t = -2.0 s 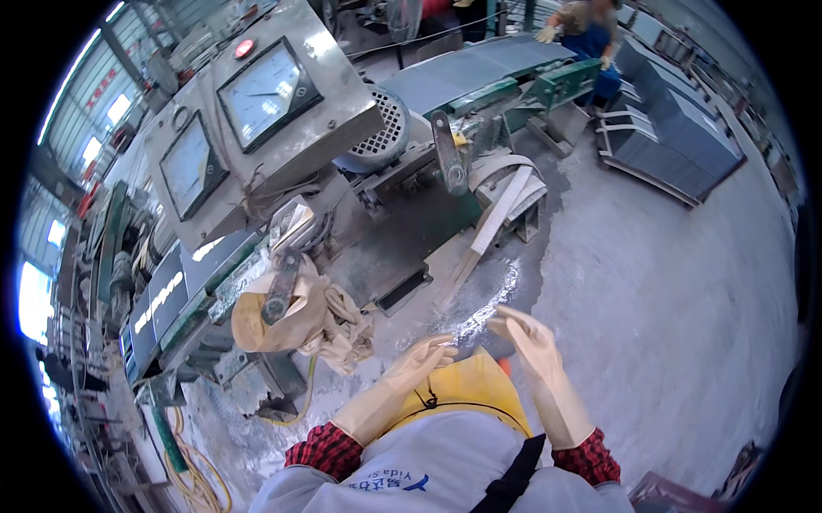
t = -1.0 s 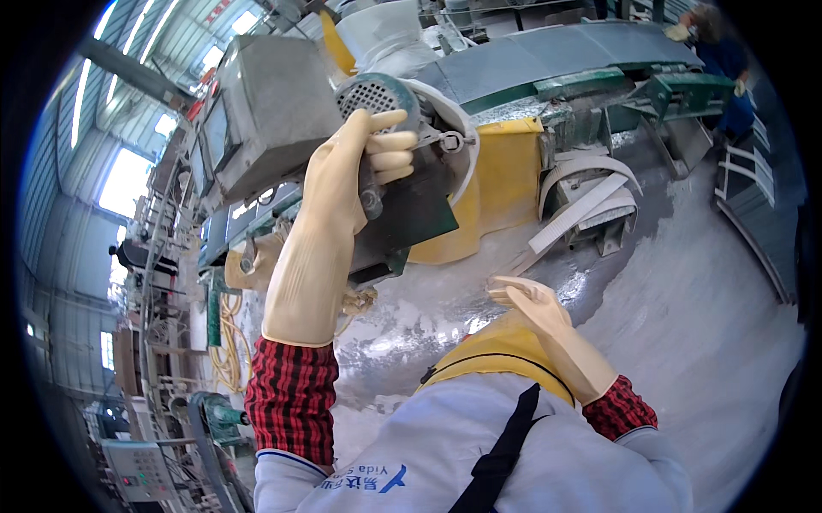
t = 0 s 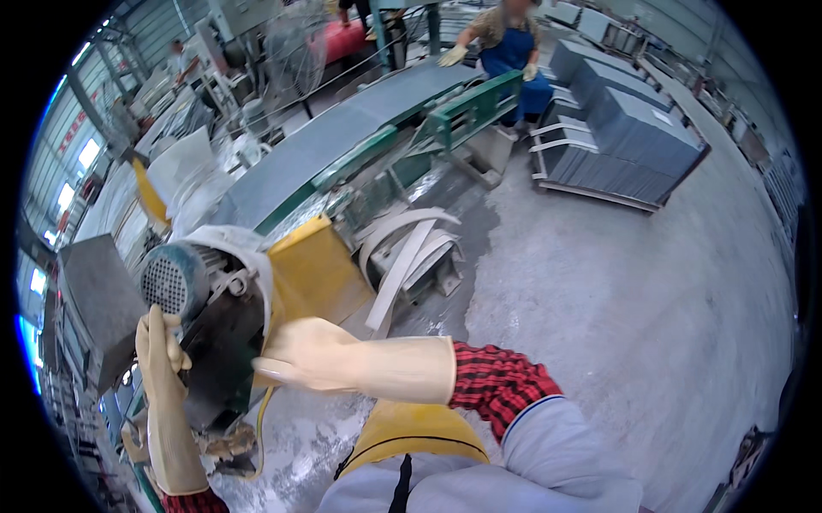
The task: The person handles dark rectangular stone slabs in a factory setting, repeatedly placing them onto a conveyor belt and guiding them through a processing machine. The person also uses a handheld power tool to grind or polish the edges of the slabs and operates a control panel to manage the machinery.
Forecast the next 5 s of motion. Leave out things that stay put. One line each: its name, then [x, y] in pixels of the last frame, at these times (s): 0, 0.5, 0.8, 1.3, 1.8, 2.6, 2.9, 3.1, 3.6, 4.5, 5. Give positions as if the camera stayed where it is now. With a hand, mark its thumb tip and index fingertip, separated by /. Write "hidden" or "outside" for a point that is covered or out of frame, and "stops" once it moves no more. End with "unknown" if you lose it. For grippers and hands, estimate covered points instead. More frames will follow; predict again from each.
metal crank handle: [180, 359] [181, 357] [177, 362] [146, 357] [156, 360] [147, 370] [144, 364] [145, 368] [143, 389] [139, 362] [144, 363]
left hand: [150, 306]/[169, 320] [156, 311]/[171, 324] [150, 314]/[162, 301] [156, 408]/[153, 380] [196, 422]/[200, 405] [203, 444]/[207, 427] [208, 455]/[212, 437] [214, 460]/[217, 444] [217, 466]/[219, 450] [139, 428]/[128, 400] [149, 432]/[140, 406]
right hand: [297, 374]/[291, 366] [333, 353]/[320, 352] [294, 355]/[283, 346] [165, 342]/[160, 339] [163, 333]/[169, 344] [142, 306]/[157, 348] [146, 316]/[157, 340] [146, 319]/[158, 340] [143, 335]/[161, 350] [165, 364]/[165, 353] [168, 360]/[174, 347]

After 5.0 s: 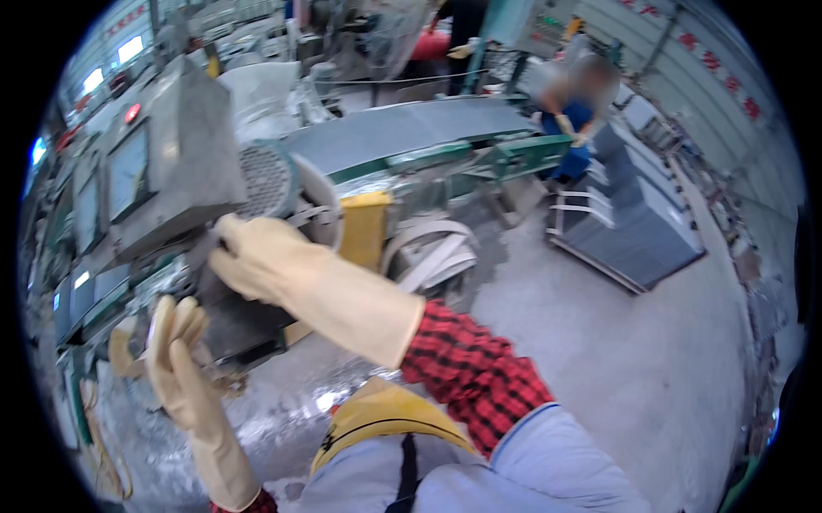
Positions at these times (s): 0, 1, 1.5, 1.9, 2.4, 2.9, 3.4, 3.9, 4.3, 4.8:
left hand: [171, 340]/[164, 302] [234, 227]/[250, 239] [197, 251]/[220, 248] [191, 266]/[208, 252] [191, 271]/[208, 256] [236, 352]/[213, 311] outside outside outside [96, 475]/[99, 472]
right hand: [229, 260]/[238, 248] [191, 278]/[199, 281] [200, 292]/[201, 286] [204, 310]/[203, 306] [205, 318]/[205, 316] [230, 312]/[231, 313] [253, 285]/[267, 288] [242, 408]/[245, 399] [108, 391]/[111, 388] [91, 406]/[96, 404]

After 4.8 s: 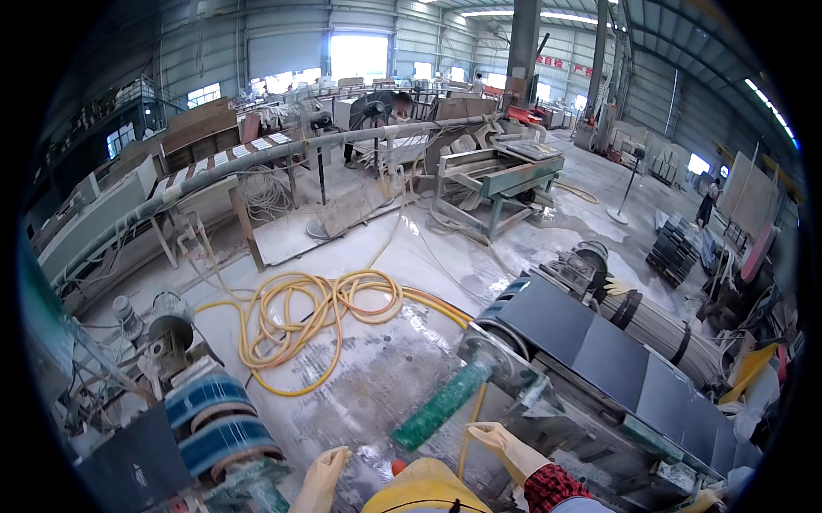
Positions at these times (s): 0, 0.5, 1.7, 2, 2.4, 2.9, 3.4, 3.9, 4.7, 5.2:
dark square stone slab: [546, 315] [546, 315] [546, 315] [546, 315] [540, 316] [541, 291] [481, 317] [324, 416] [199, 422] [194, 432]
left hand: [339, 453]/[344, 450] [293, 413]/[294, 406] [434, 287]/[435, 299] [508, 292]/[511, 307] [519, 294]/[521, 305] [524, 270]/[529, 277] [473, 266]/[487, 288] [369, 382]/[360, 413] [223, 459]/[219, 475] [215, 466]/[215, 482]
right hand: [468, 429]/[466, 426] [434, 343]/[431, 346] [477, 317]/[474, 318] [480, 329]/[477, 331] [491, 332]/[487, 333] [503, 289]/[504, 291] [453, 353]/[462, 380] [282, 400]/[299, 412] [222, 401]/[224, 409] [225, 418]/[224, 423]

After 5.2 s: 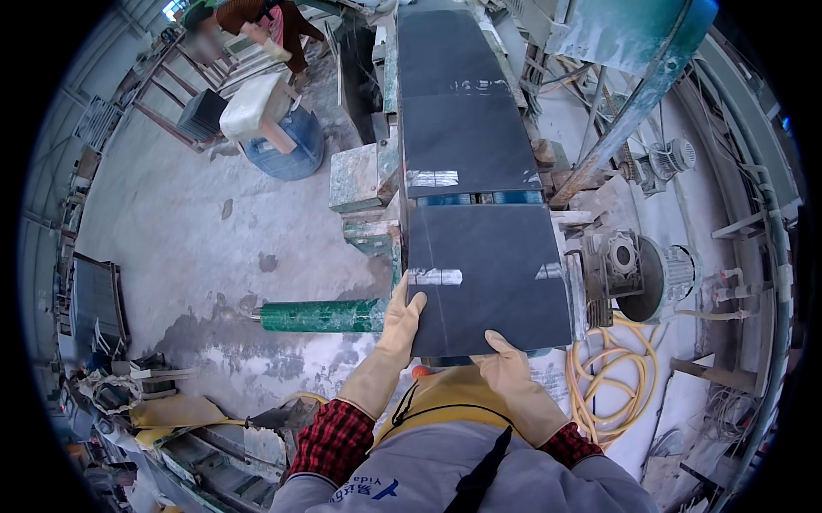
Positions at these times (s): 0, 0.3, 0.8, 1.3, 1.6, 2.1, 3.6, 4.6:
dark square stone slab: [488, 278] [487, 261] [481, 260] [469, 278] [465, 285] stops
left hand: [425, 296]/[415, 271] [428, 283]/[418, 259] [387, 303]/[382, 288] [346, 405]/[346, 394] [331, 443]/[330, 434] outside outside outside
right hand: [490, 334]/[487, 327] [491, 322]/[487, 312] [493, 313]/[478, 328] [435, 315]/[430, 303] [510, 304]/[502, 289] [553, 294]/[550, 282] [498, 440]/[506, 428] [430, 446]/[434, 435]

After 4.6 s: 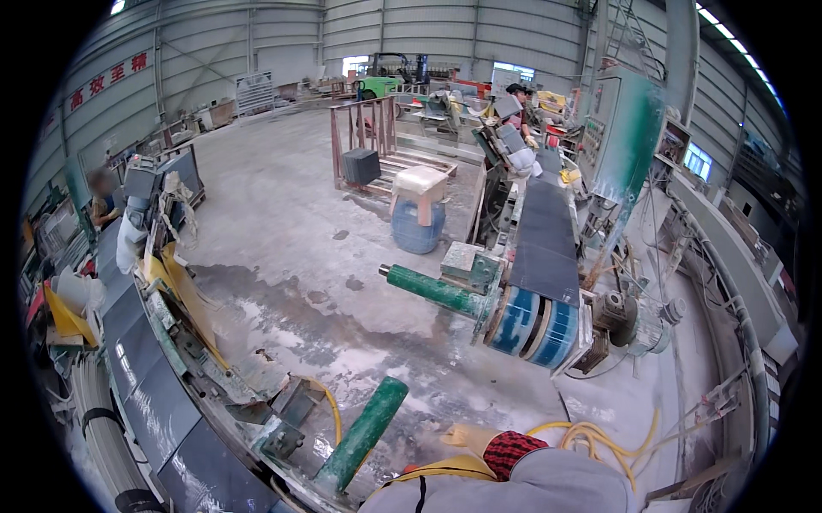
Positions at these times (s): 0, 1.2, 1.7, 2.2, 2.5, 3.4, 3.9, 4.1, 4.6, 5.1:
dark square stone slab: [208, 472] [208, 472] [208, 472] [208, 472] [225, 504] outside [279, 493] [296, 468] [377, 373] [491, 341]
left hand: [217, 512]/[201, 507] outside outside outside outside outside outside outside/[279, 495] [407, 430]/[389, 403] [480, 398]/[488, 393]
right hand: [438, 441]/[441, 439] [471, 442]/[471, 440] [431, 428]/[432, 430] [458, 438]/[462, 441] [444, 438]/[448, 440] outside [313, 400]/[306, 390] [358, 378]/[355, 379] [368, 369]/[360, 339] [510, 277]/[504, 269]

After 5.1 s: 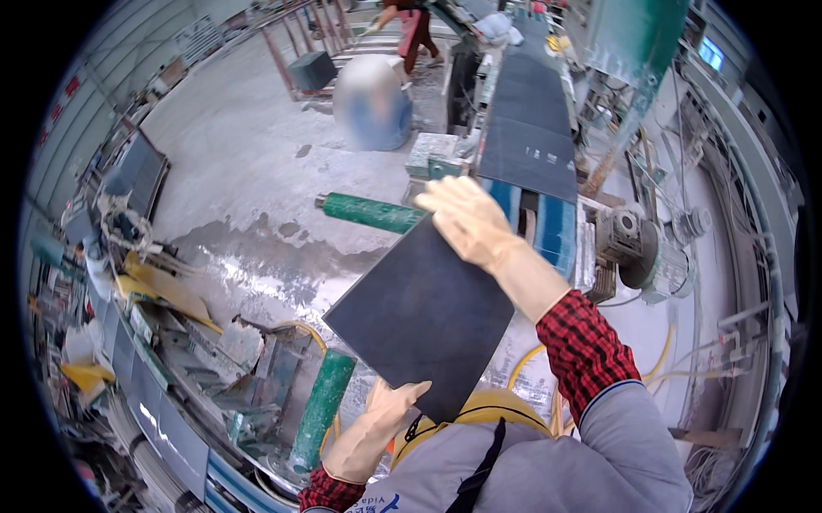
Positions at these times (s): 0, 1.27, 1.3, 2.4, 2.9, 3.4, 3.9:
dark square stone slab: [424, 315] [512, 254] [513, 254] [520, 227] [520, 226] [521, 215] [521, 205]
left hand: [416, 390]/[425, 384] [464, 239]/[468, 247] [465, 239]/[469, 248] [460, 239]/[464, 252] [462, 240]/[459, 258] [471, 218]/[455, 227] [392, 270]/[396, 272]
right hand: [441, 219]/[432, 204] [565, 313]/[561, 306] [565, 318]/[563, 309] [569, 277]/[565, 288] [571, 278]/[564, 287] [569, 281]/[565, 288] [501, 235]/[512, 208]

